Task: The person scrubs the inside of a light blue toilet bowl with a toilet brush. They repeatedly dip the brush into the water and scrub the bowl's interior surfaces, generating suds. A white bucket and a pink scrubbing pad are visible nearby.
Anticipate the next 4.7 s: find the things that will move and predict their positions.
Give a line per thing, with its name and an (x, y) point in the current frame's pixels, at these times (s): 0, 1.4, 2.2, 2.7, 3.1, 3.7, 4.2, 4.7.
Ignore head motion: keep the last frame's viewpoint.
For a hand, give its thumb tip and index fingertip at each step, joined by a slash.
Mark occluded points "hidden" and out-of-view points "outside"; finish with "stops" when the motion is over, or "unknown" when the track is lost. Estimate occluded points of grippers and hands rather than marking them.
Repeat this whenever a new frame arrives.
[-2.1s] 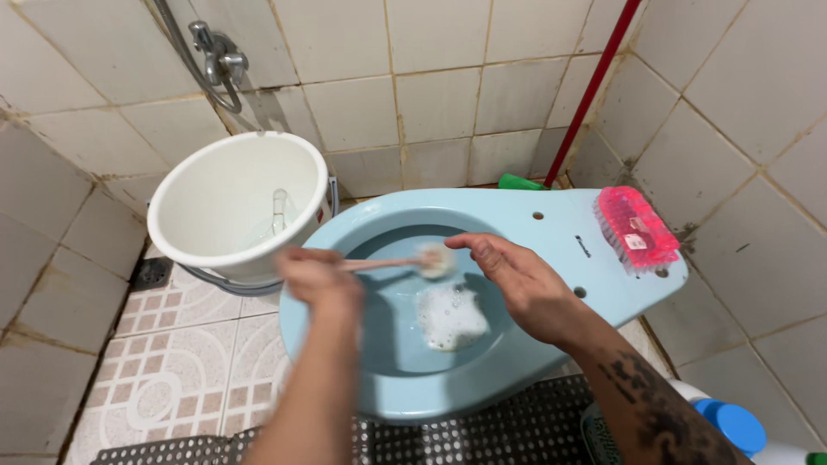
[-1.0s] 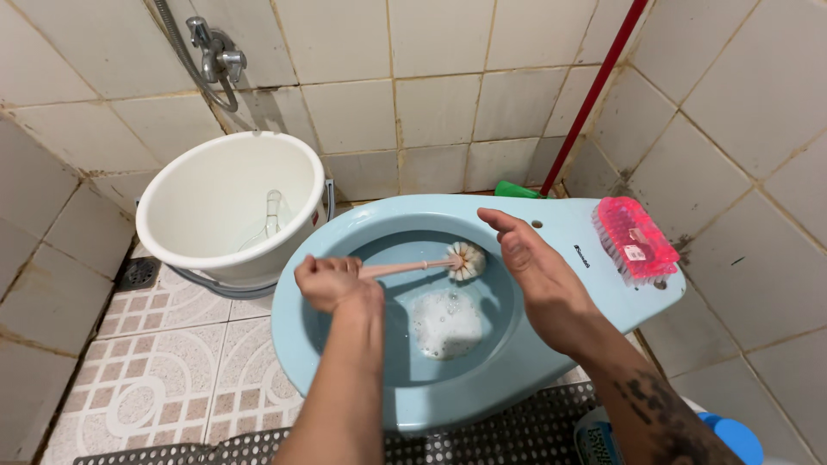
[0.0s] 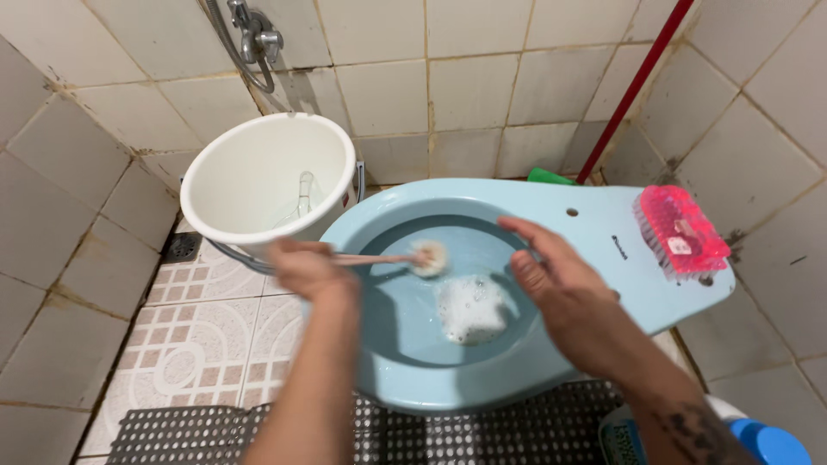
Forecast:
pink-handled toilet brush with white bristles: (380, 260) (420, 268) (379, 243) (473, 303) (456, 225) (457, 235) (450, 320) (394, 285)
left hand: (277, 245)/(301, 251) (306, 233)/(324, 244) (268, 235)/(288, 233) (368, 264)/(379, 303) (360, 189)/(376, 220) (357, 197)/(372, 231) (407, 247)/(392, 292) (451, 335)/(417, 350)
right hand: (516, 249)/(502, 221) (512, 249)/(504, 215) (512, 252)/(498, 220) (517, 256)/(498, 228) (510, 257)/(493, 234) (503, 259)/(484, 241) (484, 331)/(488, 305) (487, 319)/(498, 275)

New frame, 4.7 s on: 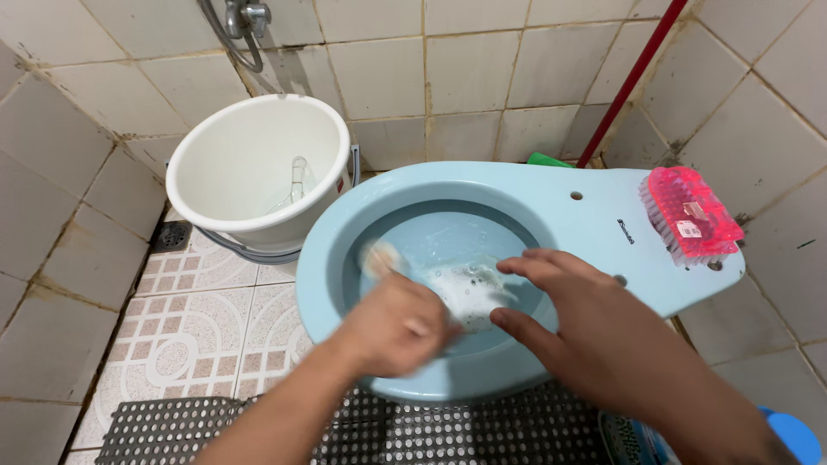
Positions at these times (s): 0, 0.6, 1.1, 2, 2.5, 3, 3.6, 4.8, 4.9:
pink-handled toilet brush with white bristles: (392, 278) (386, 297) (392, 307) (416, 322) (358, 281) (336, 260) (374, 255) (387, 248) (432, 259)
left hand: (452, 330)/(416, 346) (428, 318)/(410, 361) (421, 344)/(397, 376) (406, 320)/(388, 358) (336, 286)/(324, 270) (283, 260)/(277, 273) (324, 259)/(310, 264) (344, 263)/(334, 273) (378, 271)/(382, 275)
right hand: (491, 313)/(502, 266) (490, 291)/(504, 226) (510, 227)/(511, 198) (503, 237)/(503, 204) (498, 248)/(494, 224) (496, 255)/(484, 228) (514, 250)/(505, 219) (518, 237)/(517, 202) (520, 238)/(516, 203)

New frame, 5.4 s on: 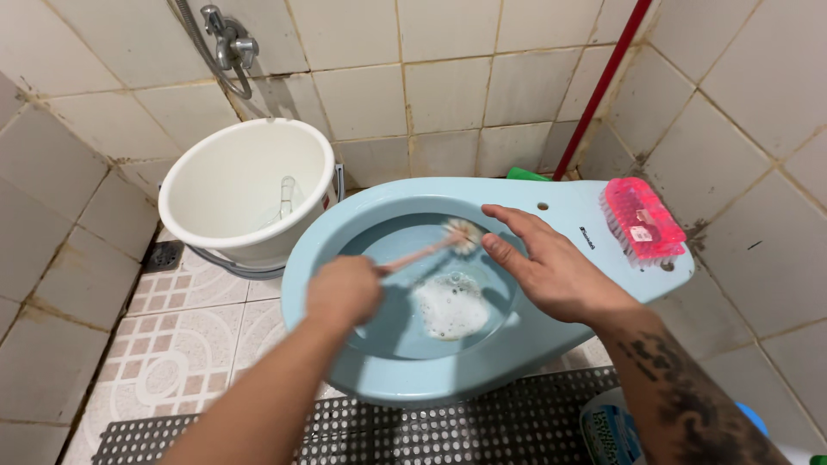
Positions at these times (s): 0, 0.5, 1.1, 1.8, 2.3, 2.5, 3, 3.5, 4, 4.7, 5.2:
pink-handled toilet brush with white bristles: (419, 254) (386, 243) (398, 249) (422, 267) (386, 267) (388, 278) (409, 281) (350, 278) (321, 294) (360, 318) (355, 318)
left hand: (363, 282)/(373, 280) (345, 264)/(334, 279) (352, 259)/(351, 267) (380, 270)/(371, 276) (348, 276)/(332, 283) (339, 280)/(327, 286) (370, 276)/(353, 281) (311, 277)/(287, 275) (276, 282)/(258, 280) (323, 311)/(296, 302) (313, 311)/(281, 308)
right hand: (491, 240)/(490, 210) (490, 245)/(487, 214) (492, 254)/(492, 222) (484, 255)/(488, 221) (478, 262)/(482, 227) (482, 259)/(482, 224) (493, 239)/(493, 210) (494, 238)/(490, 209) (477, 244)/(479, 221) (480, 250)/(479, 227) (489, 250)/(490, 226)

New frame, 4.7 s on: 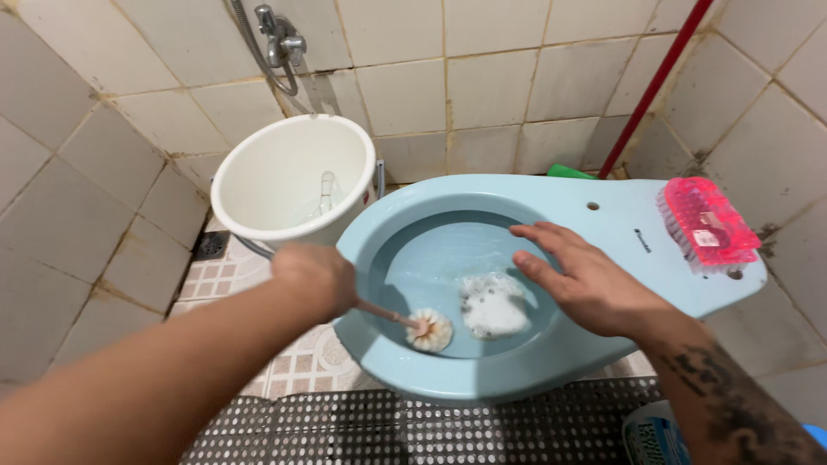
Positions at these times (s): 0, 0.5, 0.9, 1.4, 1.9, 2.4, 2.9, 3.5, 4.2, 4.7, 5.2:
pink-handled toilet brush with white bristles: (388, 315) (383, 315) (445, 317) (391, 282) (358, 268) (429, 314) (452, 318) (473, 309) (488, 312) (456, 325) (392, 331)
left hand: (352, 306)/(325, 295) (343, 305)/(311, 301) (412, 315)/(393, 308) (351, 288)/(330, 282) (327, 273)/(298, 280) (390, 315)/(376, 315) (426, 329)/(398, 329) (442, 309)/(408, 315) (444, 322)/(437, 333) (414, 322)/(390, 330) (339, 312)/(301, 313)
right hand: (515, 253)/(514, 228) (525, 253)/(525, 228) (518, 258)/(512, 230) (510, 262)/(510, 238) (508, 260)/(506, 239) (521, 254)/(515, 232) (522, 255)/(515, 234) (517, 258)/(508, 235) (510, 246)/(509, 221) (520, 241)/(519, 218) (540, 240)/(529, 219)

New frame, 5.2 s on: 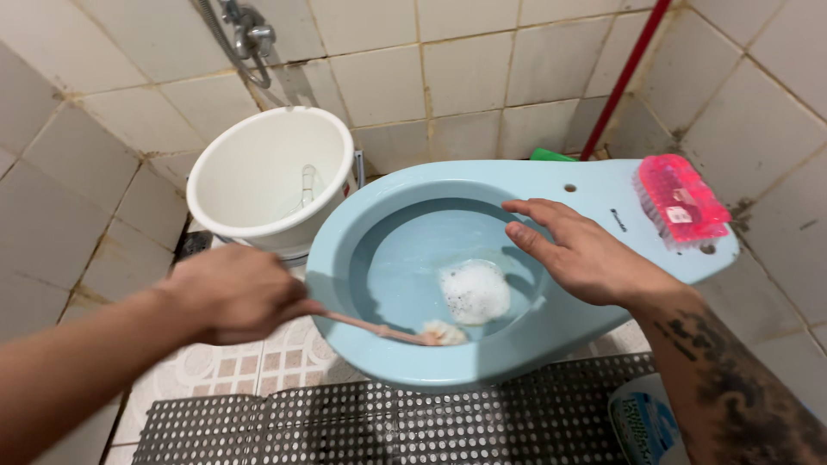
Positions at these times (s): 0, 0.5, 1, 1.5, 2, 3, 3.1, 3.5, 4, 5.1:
pink-handled toilet brush with white bristles: (375, 328) (408, 330) (467, 303) (420, 313) (387, 312) (427, 276) (401, 269) (396, 255) (339, 267) (408, 242)
left hand: (319, 312)/(282, 316) (358, 333)/(326, 341) (429, 344)/(417, 323) (365, 315)/(367, 322) (334, 313)/(336, 318) (380, 275)/(381, 278) (353, 272)/(356, 276) (356, 260)/(355, 267) (288, 277)/(290, 286) (360, 259)/(363, 260)
right hand: (514, 229)/(506, 209) (502, 234)/(492, 222) (498, 239)/(492, 226) (502, 243)/(495, 230) (497, 242)/(492, 227) (501, 245)/(500, 225) (503, 245)/(501, 225) (496, 248)/(493, 221) (493, 231)/(498, 193) (494, 238)/(494, 200)

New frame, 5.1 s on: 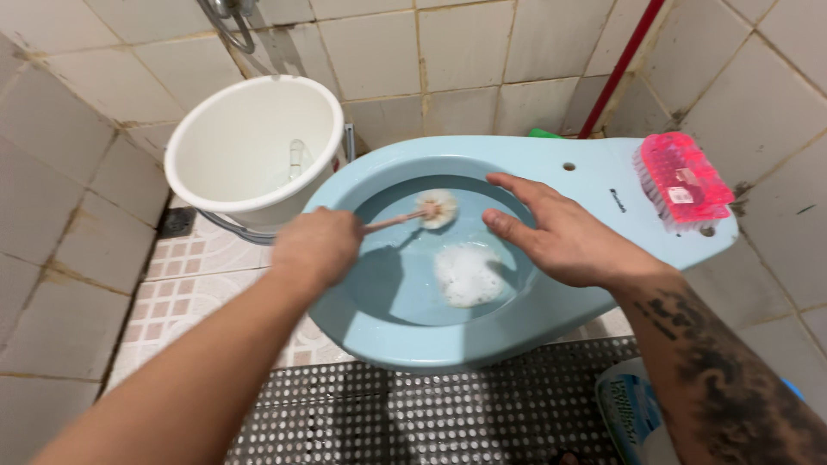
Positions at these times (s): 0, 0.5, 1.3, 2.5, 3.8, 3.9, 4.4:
pink-handled toilet brush with white bristles: (397, 221) (424, 218) (417, 215) (462, 283) (451, 313) (452, 301) (444, 306)
left hand: (346, 238)/(349, 240) (369, 238)/(380, 236) (364, 229)/(372, 227) (410, 295)/(411, 297) (415, 329)/(409, 333) (421, 315)/(417, 320) (391, 320)/(403, 317)
right hand: (488, 217)/(488, 177) (488, 218)/(490, 185) (487, 220)/(485, 186) (480, 211)/(474, 191) (478, 214)/(471, 198) stops

